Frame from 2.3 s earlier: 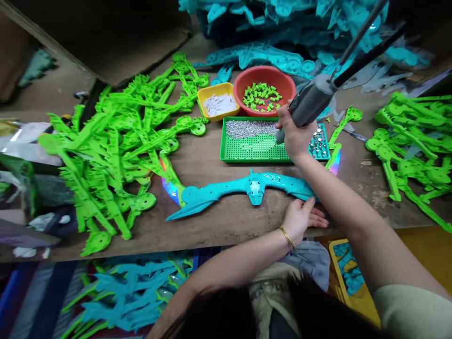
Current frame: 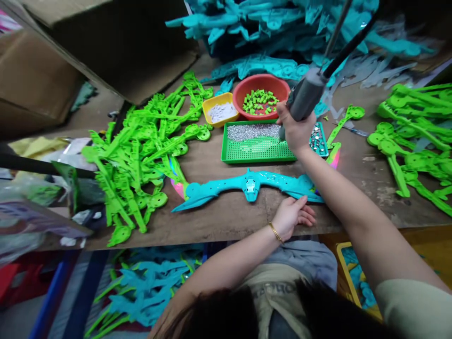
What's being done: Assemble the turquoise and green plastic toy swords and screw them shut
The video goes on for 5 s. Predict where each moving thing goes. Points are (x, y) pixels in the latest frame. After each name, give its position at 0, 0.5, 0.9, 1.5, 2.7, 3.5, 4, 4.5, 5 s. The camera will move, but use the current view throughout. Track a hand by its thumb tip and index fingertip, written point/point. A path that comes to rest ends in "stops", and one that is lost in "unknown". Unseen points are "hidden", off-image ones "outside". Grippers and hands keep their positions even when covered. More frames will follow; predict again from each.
grey electric screwdriver: (304, 99) (404, 195) (395, 185) (344, 101) (298, 101) (293, 105) (330, 93) (389, 157) (371, 154)
turquoise and green light-up toy sword: (250, 185) (261, 186) (262, 185) (254, 177) (246, 176) (247, 181) (247, 181) (252, 175) (249, 173)
left hand: (311, 191)/(308, 204) (307, 193)/(310, 201) (308, 190)/(312, 202) (329, 196)/(334, 206) (310, 203)/(296, 172) (304, 199)/(296, 173) (304, 199)/(296, 174) (308, 196)/(296, 172) (309, 195)/(296, 173)
right hand: (279, 102)/(285, 101) (375, 196)/(381, 170) (343, 193)/(353, 167) (316, 119)/(310, 108) (273, 110)/(278, 109) (270, 112)/(277, 107) (297, 106)/(299, 107) (340, 174)/(342, 154) (325, 174)/(331, 157)

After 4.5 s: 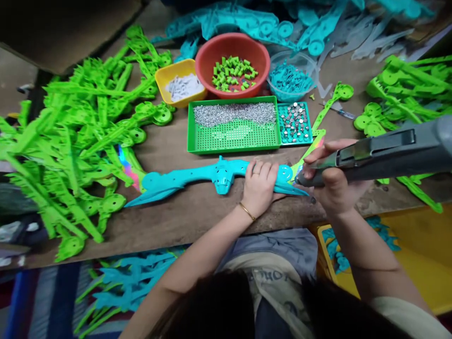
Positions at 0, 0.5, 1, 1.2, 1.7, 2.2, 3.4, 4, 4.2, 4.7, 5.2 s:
grey electric screwdriver: hidden hidden (288, 52) (278, 59) (315, 80) (332, 79) (222, 68) (316, 14) (405, 51) (403, 57) (408, 52)
left hand: (290, 189)/(277, 164) (291, 189)/(277, 165) (297, 195)/(294, 163) (296, 194)/(294, 164) (293, 195)/(298, 169) (293, 193)/(297, 169) (294, 197)/(293, 174) (290, 199)/(295, 171) (290, 199)/(295, 171) (295, 198)/(295, 171) (295, 196)/(296, 169)
right hand: (322, 176)/(326, 149) (305, 174)/(313, 151) (270, 78)/(276, 85) (264, 87)/(270, 94) (353, 99)/(357, 83) (327, 127)/(335, 126) (238, 114)/(246, 116) (318, 73)/(326, 66) (375, 67)/(380, 72) (359, 81)/(359, 83) (355, 72)/(357, 79)

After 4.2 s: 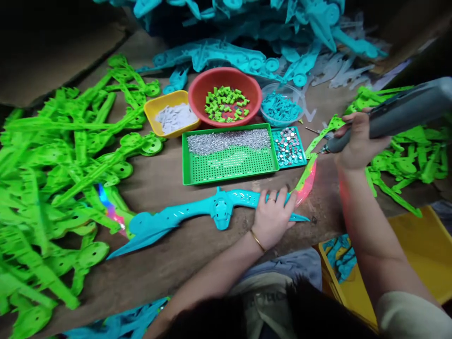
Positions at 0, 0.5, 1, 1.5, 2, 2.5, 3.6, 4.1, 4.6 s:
grey electric screwdriver: (392, 115) (386, 111) (393, 112) (335, 97) stops
turquoise and green light-up toy sword: (220, 207) (221, 207) (222, 206) (224, 221) (246, 294) (231, 256) (302, 255) (296, 230) (250, 209)
left hand: (294, 220)/(296, 193) (298, 220)/(296, 193) (298, 218)/(297, 191) (290, 232)/(293, 213) (340, 272)/(362, 262) unknown
right hand: (361, 110)/(364, 111) (347, 116)/(345, 116) (345, 113)/(344, 115) (344, 199)/(364, 165) (391, 295)/(382, 266) (375, 226)/(375, 211) (189, 331)/(184, 266) (185, 330)/(179, 278) (339, 190)/(344, 173)

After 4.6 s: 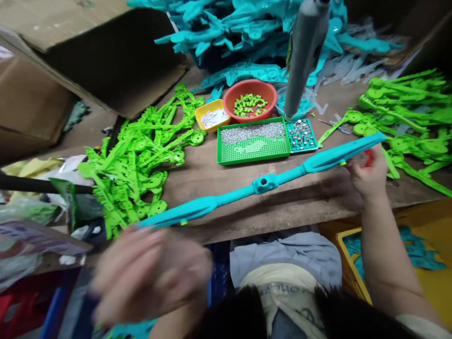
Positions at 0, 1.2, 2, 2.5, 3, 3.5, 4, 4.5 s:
turquoise and green light-up toy sword: (265, 184) (201, 185) (220, 178) (259, 191) (260, 190) (283, 183) (307, 192) (301, 191)
left hand: (244, 207)/(235, 183) (281, 191)/(288, 173) (288, 197)/(289, 186) (282, 202)/(275, 175) (281, 194)/(280, 184) (186, 206)/(171, 211) (215, 220)/(206, 209) (213, 223)/(209, 210)
right hand: (343, 161)/(350, 149) (346, 208)/(341, 182) (345, 203)/(348, 202) (366, 189)/(377, 179) (310, 195)/(310, 174) (319, 186)/(310, 176) (227, 218)/(226, 208) (216, 216)/(216, 212)

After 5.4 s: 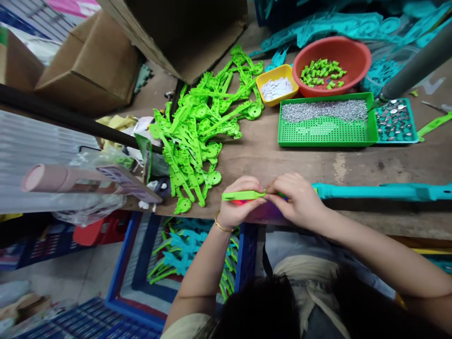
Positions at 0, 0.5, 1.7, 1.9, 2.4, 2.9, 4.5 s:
turquoise and green light-up toy sword: (417, 192) (400, 186) (201, 189) (202, 187) (220, 185) (222, 199) hidden
left hand: (267, 201)/(263, 193) (287, 220)/(275, 220) (203, 201)/(185, 191) (206, 197)/(191, 185) (227, 191)/(208, 177) (231, 203)/(209, 190) unknown
right hand: (264, 196)/(266, 198) (398, 199)/(399, 166) (264, 75)/(268, 68) (271, 72)/(271, 76) (228, 149)/(232, 152) (221, 169)/(223, 172) outside

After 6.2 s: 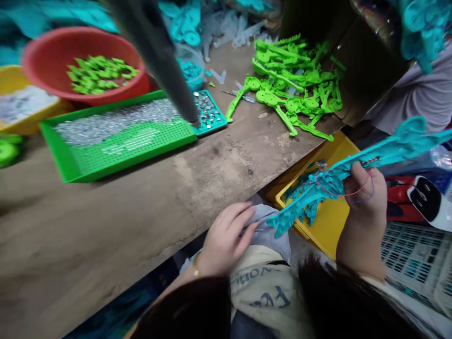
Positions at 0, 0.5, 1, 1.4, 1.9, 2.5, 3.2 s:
turquoise sword shell half: (332, 181) (87, 194) (147, 230) (201, 218) (186, 200) stops
red and blue LED wires with switch: (346, 186) (36, 264) (110, 225) (184, 201) (147, 202) (196, 232) (188, 221)
left hand: (251, 227)/(256, 209) (104, 219)/(108, 199) (161, 238)/(172, 222) (95, 264)/(195, 232) (0, 280)/(20, 268) (154, 251)/(152, 248) (39, 281)/(45, 272)
right hand: (353, 163)/(350, 168) (240, 277)/(210, 251) (77, 228)/(82, 211) (183, 173)/(182, 165) (194, 168)/(191, 163) (191, 172)/(191, 163) (201, 167)/(203, 162)

